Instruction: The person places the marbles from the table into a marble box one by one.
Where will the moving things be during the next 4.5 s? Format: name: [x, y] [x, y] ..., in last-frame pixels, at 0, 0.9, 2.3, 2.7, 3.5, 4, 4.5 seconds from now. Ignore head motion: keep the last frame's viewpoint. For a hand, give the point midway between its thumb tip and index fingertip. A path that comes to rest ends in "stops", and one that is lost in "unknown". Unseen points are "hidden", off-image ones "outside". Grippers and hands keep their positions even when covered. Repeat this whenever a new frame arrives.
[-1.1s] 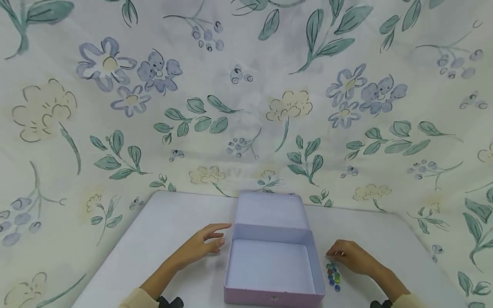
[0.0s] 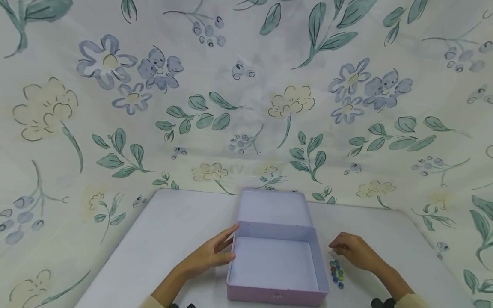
teal glass marble: [332, 249] [289, 216] [246, 235] [247, 239] [250, 242] [256, 242] [256, 242]
left hand: [225, 237] [223, 227] stops
right hand: [318, 248] [278, 218] [239, 239] [241, 240] [242, 243] [247, 230] [276, 216]

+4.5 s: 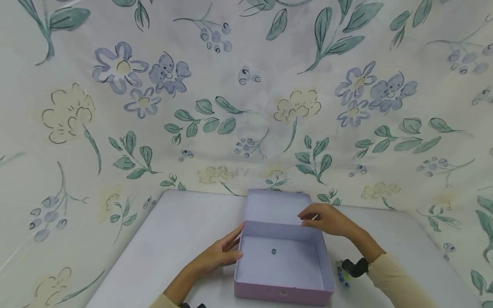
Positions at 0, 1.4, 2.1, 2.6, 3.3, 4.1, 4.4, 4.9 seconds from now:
blue glass marble: hidden [339, 262] [340, 258] [335, 242] [300, 225] [276, 227] [269, 233] [266, 238]
right hand: [287, 221] [324, 262] [325, 259] [320, 242] [285, 225] [263, 227] [257, 234] [253, 237]

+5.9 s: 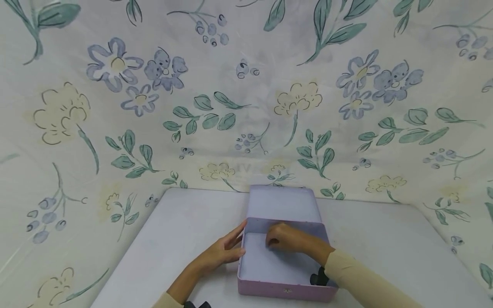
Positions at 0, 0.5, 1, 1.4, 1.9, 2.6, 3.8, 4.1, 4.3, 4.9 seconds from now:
green glass marble: [341, 261] [341, 261] [341, 261] [341, 261] [341, 261] [339, 261] [336, 239] [330, 230] [323, 228] [288, 225]
right hand: [255, 245] [254, 243] [256, 232] [286, 220] [319, 233] [323, 259] [323, 239] [317, 231] [308, 228] [276, 227]

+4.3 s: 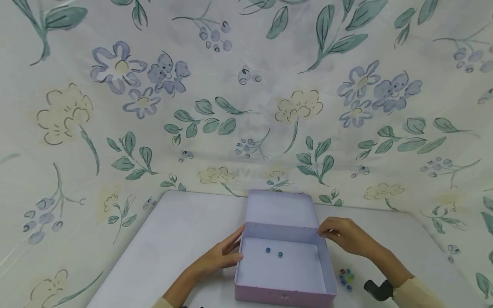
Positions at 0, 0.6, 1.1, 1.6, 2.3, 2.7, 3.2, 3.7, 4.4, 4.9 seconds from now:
green glass marble: [321, 234] [287, 231] [272, 241] [271, 246] [275, 249] stops
right hand: [307, 235] [274, 233] [259, 241] [259, 246] [261, 246] [261, 249] [260, 248] [259, 240] [297, 227] [318, 235]

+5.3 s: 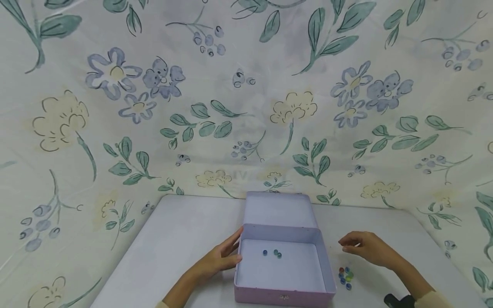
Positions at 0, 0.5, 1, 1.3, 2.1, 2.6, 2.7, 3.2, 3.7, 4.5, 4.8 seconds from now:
blue-green glass marble: [347, 269] [347, 269] [346, 269] [345, 269] [345, 252] [338, 242] [335, 240] [319, 231] [301, 226] [279, 229] [273, 234]
right hand: [326, 245] [333, 262] [330, 266] [329, 268] [329, 252] [322, 240] [320, 238] [305, 230] [288, 225] [265, 230] [259, 233]

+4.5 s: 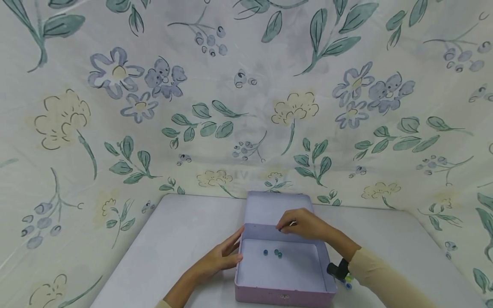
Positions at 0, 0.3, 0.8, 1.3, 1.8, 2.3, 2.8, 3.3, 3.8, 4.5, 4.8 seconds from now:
blue-green glass marble: [280, 229] [274, 234] [268, 243] [269, 248] [270, 248] [271, 251] [272, 251] [273, 252] stops
right hand: [266, 230] [260, 233] [256, 242] [256, 247] [258, 247] [258, 250] [257, 251] [257, 249] [268, 231] [316, 235] [326, 245]

